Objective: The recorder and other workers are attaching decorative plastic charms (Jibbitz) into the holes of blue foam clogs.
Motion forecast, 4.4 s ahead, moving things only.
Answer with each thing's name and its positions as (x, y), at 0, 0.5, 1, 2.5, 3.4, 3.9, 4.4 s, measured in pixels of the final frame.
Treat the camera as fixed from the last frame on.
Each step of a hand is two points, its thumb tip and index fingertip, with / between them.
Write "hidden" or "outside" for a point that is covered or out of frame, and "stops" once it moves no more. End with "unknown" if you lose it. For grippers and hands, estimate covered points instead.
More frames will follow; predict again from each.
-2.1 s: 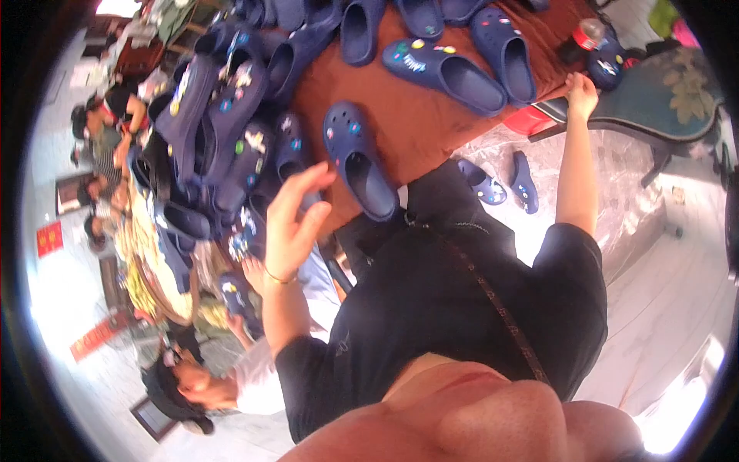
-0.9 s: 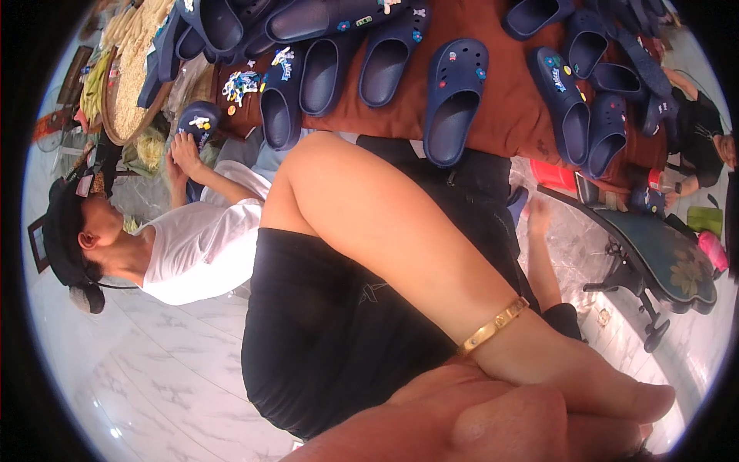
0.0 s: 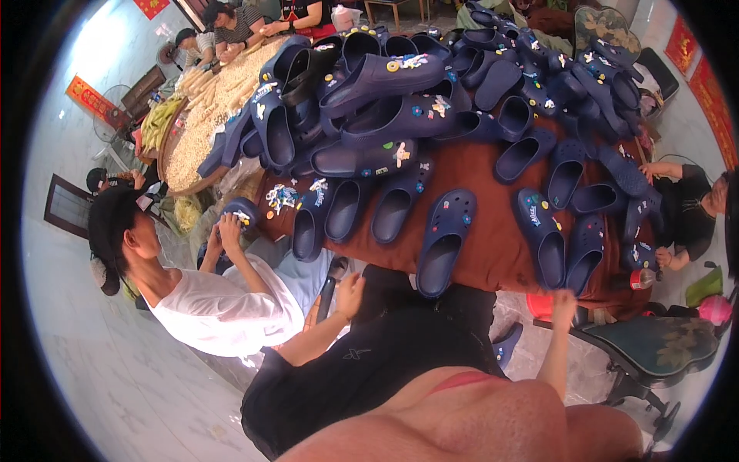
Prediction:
navy clog with red and blue flower charms: (445, 240) (445, 240) (445, 240) (447, 226) (450, 224) (448, 223) hidden
left hand: (362, 281)/(360, 275) (353, 286)/(359, 294) (437, 260)/(438, 251) (444, 265)/(452, 242) stops
right hand: (561, 292)/(559, 297) (559, 239)/(569, 244) (555, 217)/(557, 227) (552, 230)/(554, 240) (550, 239)/(557, 237) (540, 219)/(547, 222) (531, 220)/(536, 217)

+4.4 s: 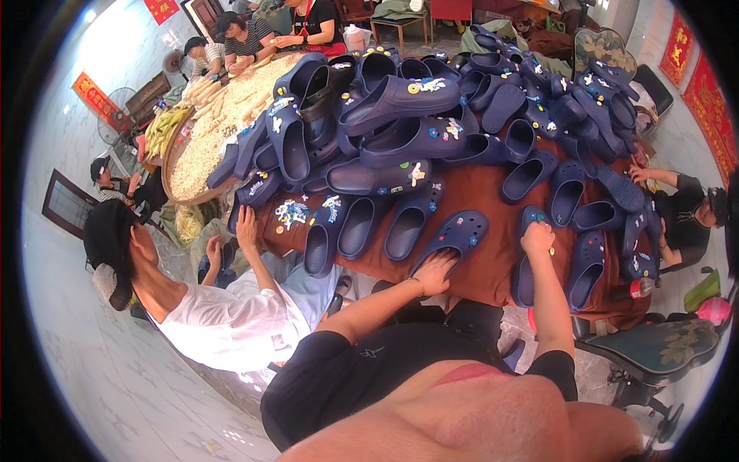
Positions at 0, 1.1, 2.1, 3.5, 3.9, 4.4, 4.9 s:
round yellow charm: (546, 226) (546, 226) (546, 226) (548, 228) (547, 224) (530, 212) (478, 225)
right hand: (532, 235)/(537, 232) (536, 219)/(539, 222) (485, 243)/(481, 234) (550, 228)/(556, 232) (551, 225)/(556, 226) (529, 217)/(531, 214) (479, 225)/(481, 218)

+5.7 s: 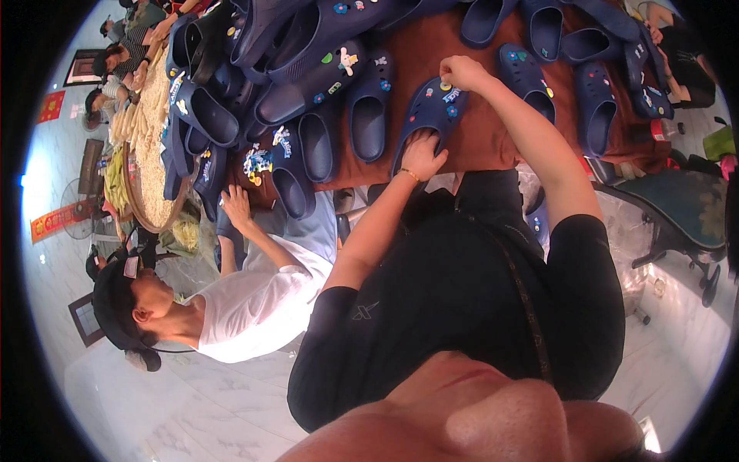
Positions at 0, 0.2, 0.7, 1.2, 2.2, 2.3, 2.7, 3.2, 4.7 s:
navy clog with blue and green charms: (528, 88) (528, 88) (524, 101) (518, 102) (521, 105) (518, 104) (517, 104) (516, 105) (520, 100)
right hand: (449, 76)/(447, 75) (485, 53)/(484, 49) (534, 86)/(545, 95) (538, 86)/(541, 87) (539, 85)/(544, 86) (539, 81)/(542, 79) (543, 82)/(543, 80) (514, 59)/(517, 55) (413, 98)/(410, 94)

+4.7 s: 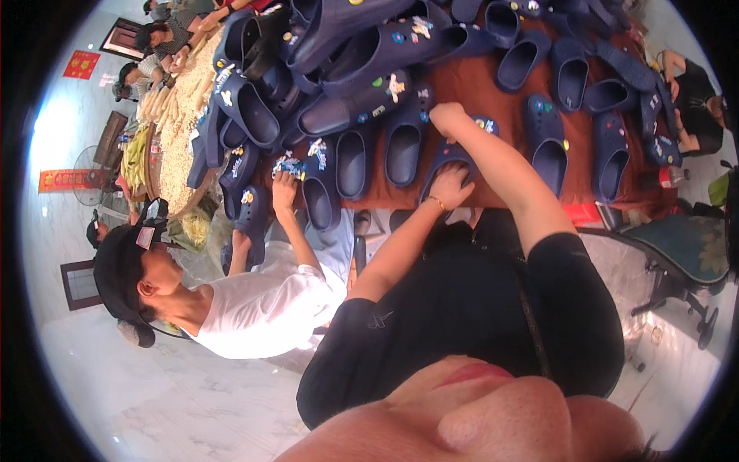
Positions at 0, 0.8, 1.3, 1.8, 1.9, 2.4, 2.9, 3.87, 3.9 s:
navy clog with red and blue flower charms: (458, 156) outside (285, 19) stops
navy clog with blue and green charms: (546, 144) (542, 144) (535, 144) (479, 141) (476, 141) (476, 144) (508, 174) (533, 157) (533, 157)
plain navy clog: (522, 61) (522, 61) (522, 61) (522, 61) (522, 61) (524, 60) (502, 105) (475, 146) (478, 146)
left hand: (474, 187)/(470, 171) (303, 5)/outside (401, 90)/(397, 69) (464, 169)/(454, 145) (461, 170)/(452, 146) (457, 170)/(452, 148) (495, 191)/(489, 168) (462, 204)/(473, 186) (466, 202)/(477, 185)
right hand: (449, 130)/(447, 127) (562, 176)/(573, 169) (547, 178)/(554, 169) (514, 128)/(516, 129) (515, 106)/(518, 110) (522, 86)/(520, 99) (510, 137)/(507, 157) (553, 173)/(561, 173) (559, 167)/(565, 166)

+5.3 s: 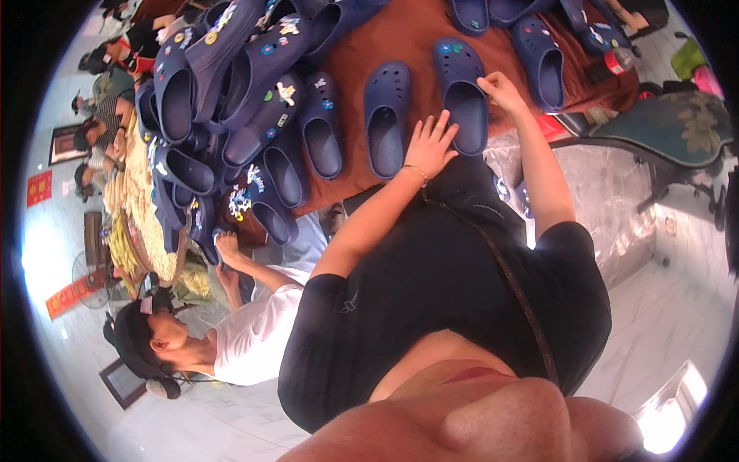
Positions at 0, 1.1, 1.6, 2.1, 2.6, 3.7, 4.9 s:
small yellow charm: (482, 82) (481, 81) (488, 93) (496, 86) hidden hidden hidden
left hand: (457, 155)/(458, 128) (456, 157)/(457, 131) (457, 158)/(456, 130) (442, 154)/(450, 128) (434, 146)/(438, 128) (429, 148)/(435, 137) (411, 142)/(399, 132)
right hand: (483, 79)/(487, 84) (478, 83)/(491, 104) (488, 92)/(483, 101) (502, 83)/(494, 83) (478, 95)/(484, 83) (481, 95)/(486, 85) (506, 162)/(506, 159)

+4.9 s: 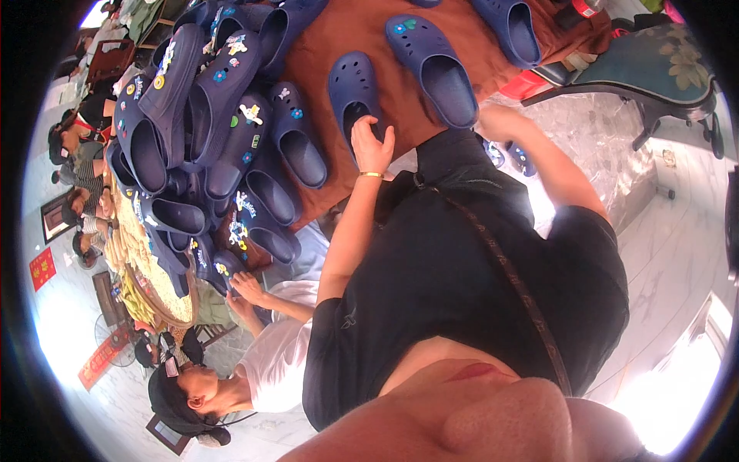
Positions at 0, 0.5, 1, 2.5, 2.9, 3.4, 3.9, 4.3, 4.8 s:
navy clog with blue and green charms: (432, 70) (432, 70) (436, 37) (442, 47) stops
plain navy clog: (354, 102) (355, 98) (357, 106) (352, 128) stops
navy clog with lettering and yellow charms: (172, 92) (172, 92) (172, 92) (374, 36) (402, 5) (402, 5) (402, 5) (397, 5) (395, 5)
navy clog with flower and bunny charms: (223, 95) (223, 95) (223, 95) (223, 95) (223, 95) (222, 80) outside outside outside
left hand: (389, 130)/(374, 122) (387, 124)/(365, 114) (388, 118)/(370, 111) (387, 137)/(372, 126) (389, 141)/(374, 130) (384, 140)/(368, 130) stops
right hand: (492, 127)/(491, 123) (458, 80)/(473, 76) (475, 32)/(475, 30) outside (319, 2)/outside (253, 60)/(256, 42) outside (415, 10)/(450, 2) (413, 4)/outside

